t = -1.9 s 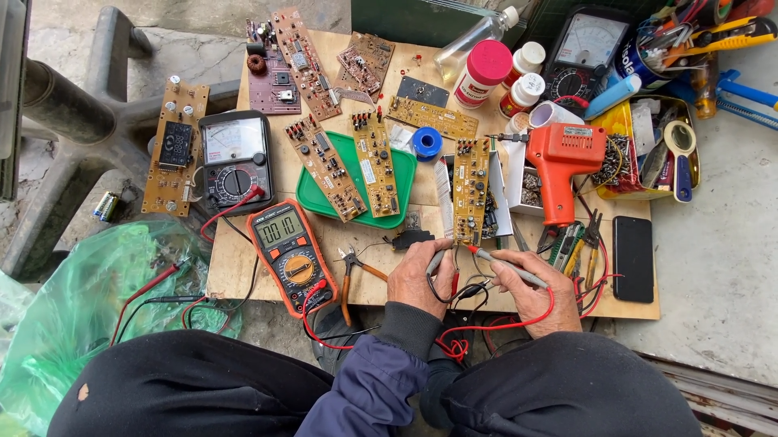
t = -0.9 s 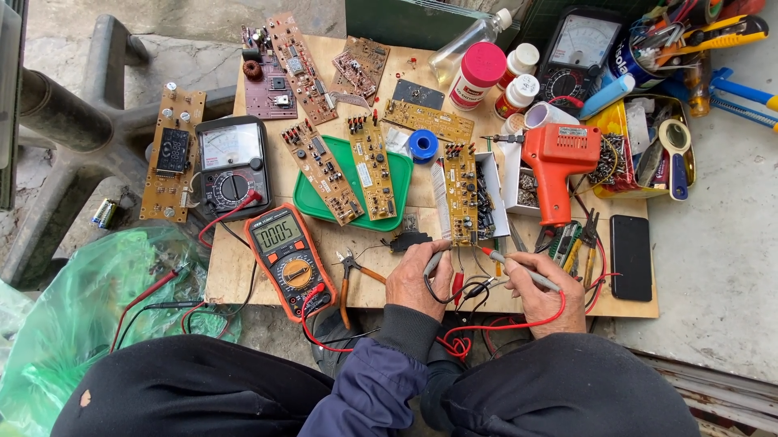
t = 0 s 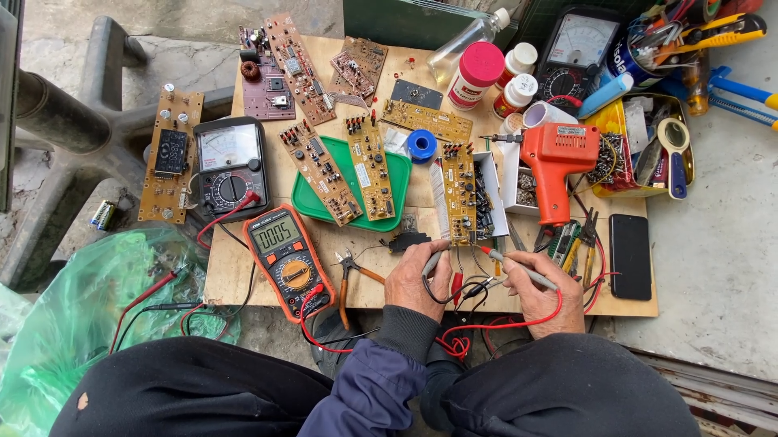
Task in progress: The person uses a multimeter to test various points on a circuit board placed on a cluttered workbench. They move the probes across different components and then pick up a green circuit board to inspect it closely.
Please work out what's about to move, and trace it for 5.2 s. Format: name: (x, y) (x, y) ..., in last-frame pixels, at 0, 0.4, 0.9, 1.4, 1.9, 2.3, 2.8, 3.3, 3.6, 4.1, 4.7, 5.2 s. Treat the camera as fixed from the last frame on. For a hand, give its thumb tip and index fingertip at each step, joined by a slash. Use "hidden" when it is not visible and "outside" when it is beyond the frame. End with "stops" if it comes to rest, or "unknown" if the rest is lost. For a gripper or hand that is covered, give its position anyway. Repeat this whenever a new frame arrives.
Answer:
grey multimeter probe with red tip and red lead: (521, 269) (519, 269) (521, 269) (515, 268) (531, 265) (522, 266) (514, 269) stops
grey multimeter probe with black tip and black lead: (433, 261) (431, 263) (428, 265) (423, 264) (425, 259) (424, 266) (415, 265) (425, 260) (427, 260) (435, 266) (430, 262) (407, 250)
left hand: (445, 252)/(447, 244) (443, 254)/(445, 244) (441, 263)/(442, 246) (430, 262)/(430, 245) (431, 256)/(430, 244) (433, 262)/(433, 245) (430, 262)/(433, 247) (440, 260)/(442, 245) (441, 258)/(442, 243) (446, 261)/(447, 245) (442, 259)/(443, 242) (424, 248)/(422, 232)
right hand: (511, 266)/(511, 257) (507, 264)/(506, 256) (508, 271)/(506, 259) (502, 268)/(504, 261) (518, 258)/(521, 254) (512, 265)/(511, 256) (499, 268)/(499, 259) (492, 269)/(492, 260) (490, 270)/(490, 262) (501, 272)/(500, 263) stops

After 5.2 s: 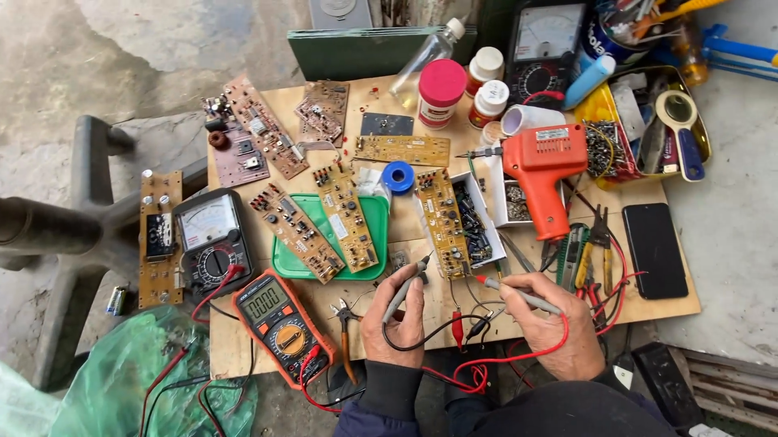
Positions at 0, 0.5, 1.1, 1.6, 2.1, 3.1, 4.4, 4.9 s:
left hand: (419, 288)/(416, 269) (426, 292)/(423, 276) stops

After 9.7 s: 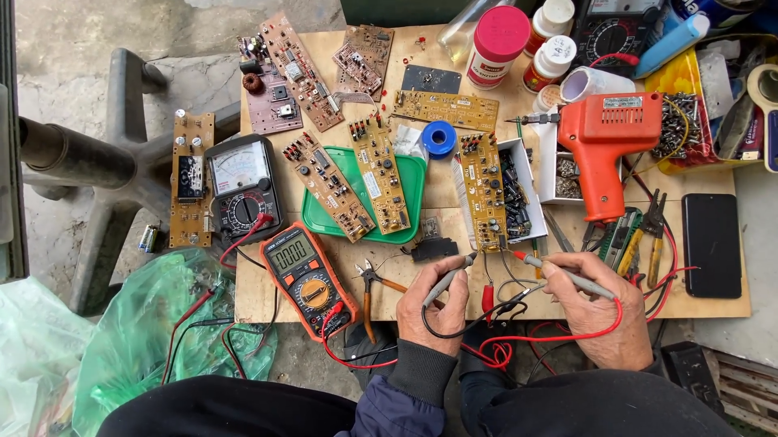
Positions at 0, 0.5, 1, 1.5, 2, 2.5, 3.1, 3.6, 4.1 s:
grey multimeter probe with black tip and black lead: (444, 282) (444, 284) (445, 285) (448, 285) (463, 292) (470, 295) stops
left hand: (460, 279)/(462, 262) (460, 282)/(461, 264) (461, 282)/(462, 264) (464, 279)/(464, 262) (473, 285)/(473, 265) (480, 287)/(481, 266) stops

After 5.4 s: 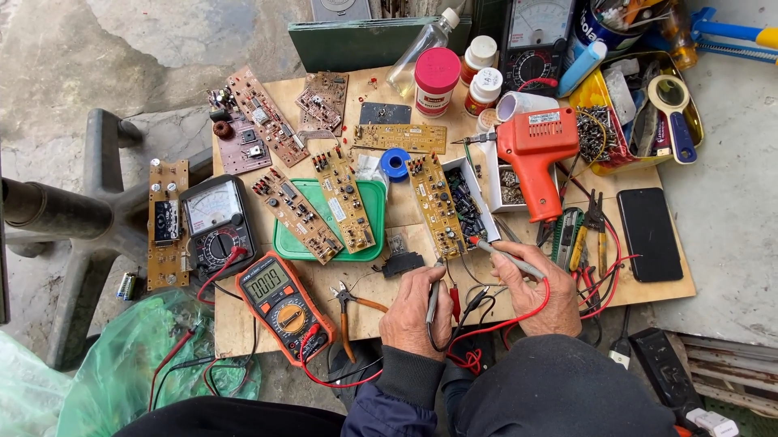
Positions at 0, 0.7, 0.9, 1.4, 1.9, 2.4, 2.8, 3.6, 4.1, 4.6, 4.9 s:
grey multimeter probe with red tip and red lead: (511, 259) (513, 260) (515, 260) (511, 261) (507, 261) (507, 260) (508, 257) (508, 253) (513, 252) (522, 258) (527, 261)
right hand: (498, 264)/(498, 248) (499, 266)/(498, 249) (501, 266)/(499, 249) (498, 267)/(496, 248) (496, 267)/(494, 250) (495, 267)/(493, 249) (497, 263)/(492, 248) (499, 259)/(496, 243) (501, 256)/(498, 239) (509, 263)/(507, 244) (513, 266)/(511, 248)

